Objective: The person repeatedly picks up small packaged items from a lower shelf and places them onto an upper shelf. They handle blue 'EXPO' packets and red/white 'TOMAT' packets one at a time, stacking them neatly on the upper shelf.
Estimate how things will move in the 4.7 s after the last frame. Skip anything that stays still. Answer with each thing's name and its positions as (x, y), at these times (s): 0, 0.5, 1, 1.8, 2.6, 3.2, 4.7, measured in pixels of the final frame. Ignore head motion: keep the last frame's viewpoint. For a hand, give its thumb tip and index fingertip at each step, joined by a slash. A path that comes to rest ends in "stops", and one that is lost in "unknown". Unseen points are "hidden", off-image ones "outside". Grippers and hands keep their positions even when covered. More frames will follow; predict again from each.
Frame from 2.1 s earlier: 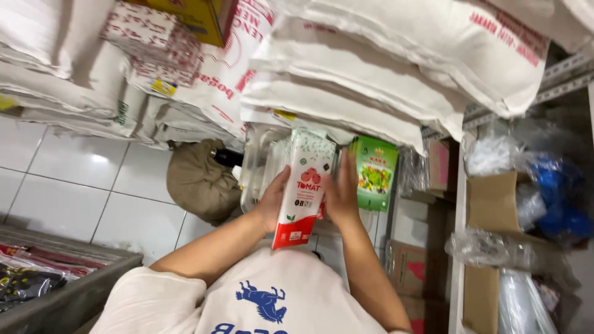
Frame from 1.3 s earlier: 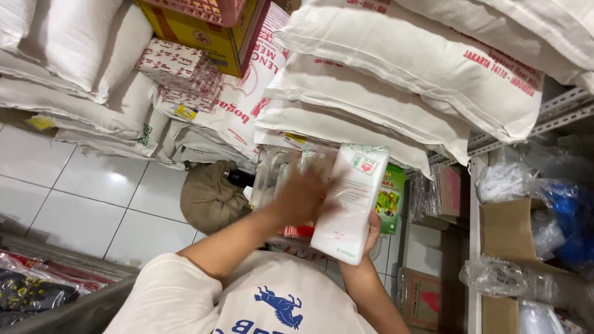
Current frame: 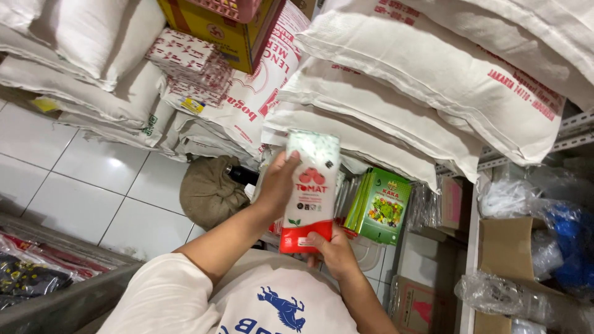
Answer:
red and white TOMAT packet: (310, 192) (357, 218) (456, 275) outside outside outside outside
left hand: (297, 153)/(307, 154) (351, 170)/(361, 171) (437, 223)/(441, 225) outside outside outside outside
right hand: (309, 234)/(307, 230) (341, 265)/(334, 256) (424, 312)/(412, 298) outside outside outside outside

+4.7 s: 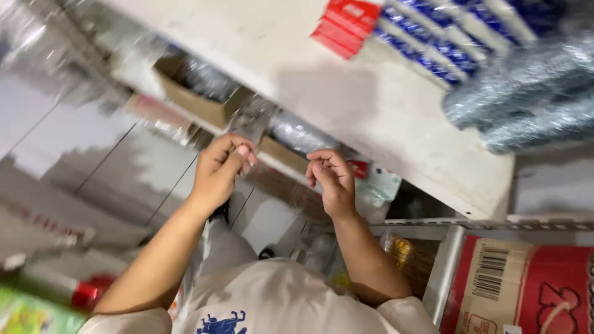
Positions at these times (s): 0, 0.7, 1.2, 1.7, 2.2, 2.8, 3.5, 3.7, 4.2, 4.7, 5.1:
left hand: (243, 149)/(251, 148) (74, 316)/(87, 319) outside outside outside outside outside outside outside outside outside
right hand: (317, 166)/(311, 158) (134, 281)/(140, 291) outside outside/(9, 322) outside outside outside outside outside outside outside

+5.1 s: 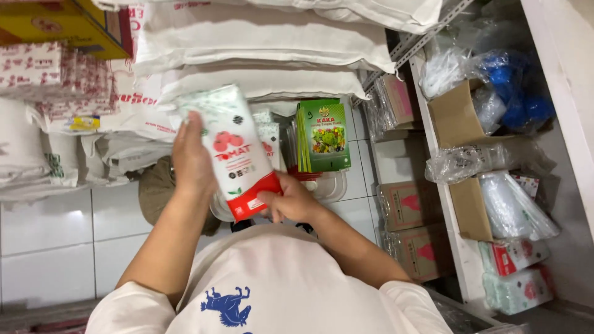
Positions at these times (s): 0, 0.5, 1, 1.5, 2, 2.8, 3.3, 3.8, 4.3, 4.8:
red and white TOMAT packet: (232, 153) (290, 179) (409, 190) outside outside outside outside outside outside hidden
left hand: (193, 116)/(209, 110) (256, 127)/(267, 132) (369, 137)/(370, 139) (552, 169)/(549, 171) outside outside outside (590, 152)/(576, 163) (523, 156)/(507, 167) (448, 137)/(433, 150)
right hand: (262, 196)/(257, 181) (304, 231)/(291, 232) (392, 249)/(392, 258) (554, 262)/(536, 263) outside outside outside outside (582, 202)/(574, 204) (465, 161)/(460, 165)

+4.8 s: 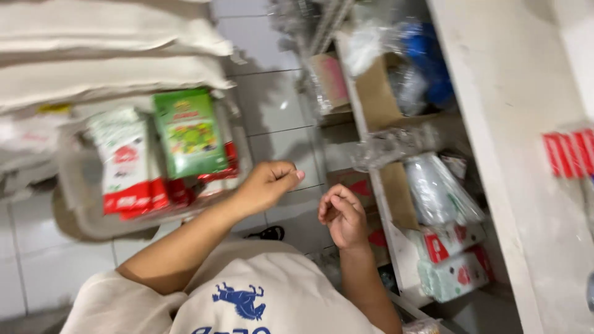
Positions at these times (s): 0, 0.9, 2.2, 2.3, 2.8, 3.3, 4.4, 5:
red and white TOMAT packet: (125, 162) (176, 159) (140, 138) (140, 144) (121, 145) (167, 144) (125, 161) (203, 175)
left hand: (300, 175)/(288, 190) (149, 137)/(142, 117) (16, 115)/(100, 115) (18, 119)/(102, 119) (28, 129)/(107, 120) (118, 156)/(105, 102) (84, 125)/(100, 120) (173, 121)/(188, 135)
right hand: (335, 197)/(330, 202) (170, 200)/(161, 203) (53, 168)/(66, 112) (43, 159)/(69, 99) (41, 171)/(80, 112) (148, 139)/(122, 109) (100, 167)/(131, 123) (224, 232)/(218, 214)

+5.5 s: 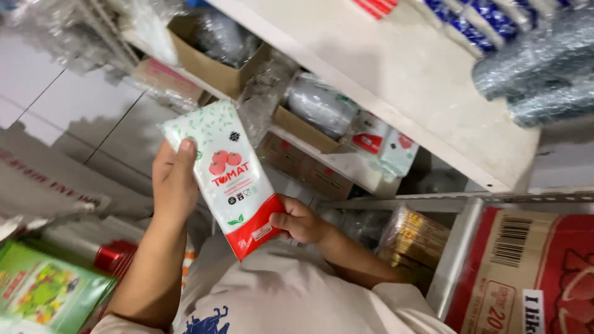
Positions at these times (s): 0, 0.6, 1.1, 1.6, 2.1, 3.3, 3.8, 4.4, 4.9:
red and white TOMAT packet: (227, 179) (375, 29) outside outside outside stops
long red and white TOMAT packet: (12, 309) (12, 309) (12, 309) (12, 309) (12, 309) (12, 309) (12, 309) (64, 256) (26, 292)
left hand: (186, 145)/(198, 128) outside outside outside outside (143, 165)/(152, 171) outside/(8, 267) (5, 258)/outside outside
right hand: (272, 218)/(259, 214) (401, 81)/(383, 78) outside outside (432, 14)/(426, 5) (204, 145)/(192, 140) (114, 261)/(113, 264) (108, 266)/(113, 265) (66, 279)/(64, 275)

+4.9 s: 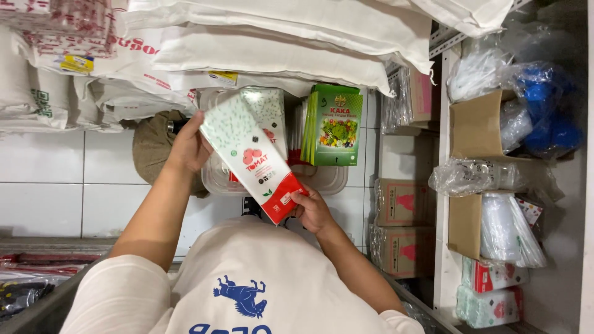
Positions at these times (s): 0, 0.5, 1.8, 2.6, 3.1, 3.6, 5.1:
long red and white TOMAT packet: (252, 160) (243, 140) (512, 225) outside outside outside outside
left hand: (202, 114)/(221, 111) (213, 142)/(280, 128) (465, 302)/(477, 252) outside outside outside outside
right hand: (295, 193)/(286, 182) (267, 210)/(279, 179) (500, 238)/(467, 180) outside/(575, 259) outside outside outside

